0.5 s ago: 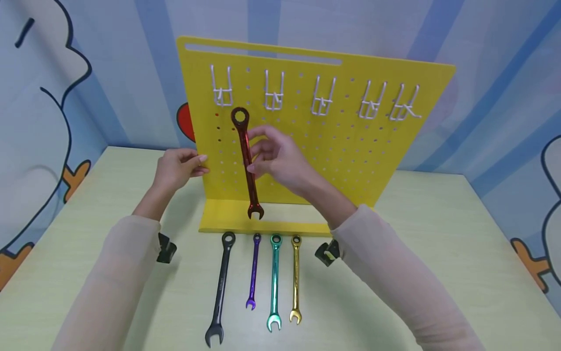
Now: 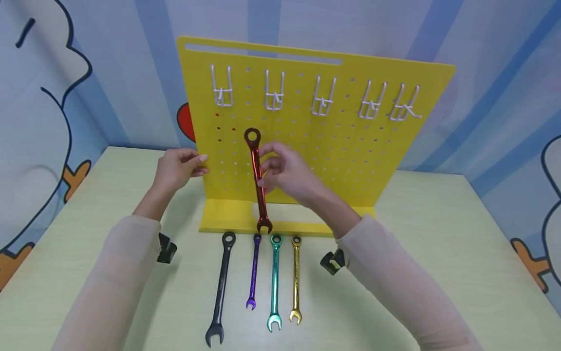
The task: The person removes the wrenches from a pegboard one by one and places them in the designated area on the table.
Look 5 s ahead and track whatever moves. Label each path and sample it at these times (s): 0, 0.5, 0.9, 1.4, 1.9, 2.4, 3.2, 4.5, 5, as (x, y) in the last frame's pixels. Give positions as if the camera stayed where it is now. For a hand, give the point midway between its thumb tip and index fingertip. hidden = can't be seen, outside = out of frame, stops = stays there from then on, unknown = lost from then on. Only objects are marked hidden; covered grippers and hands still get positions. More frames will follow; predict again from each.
red combination wrench: hidden (269, 200) (283, 216) (299, 238) (309, 252) (317, 263) (323, 275) (325, 285) (324, 286)

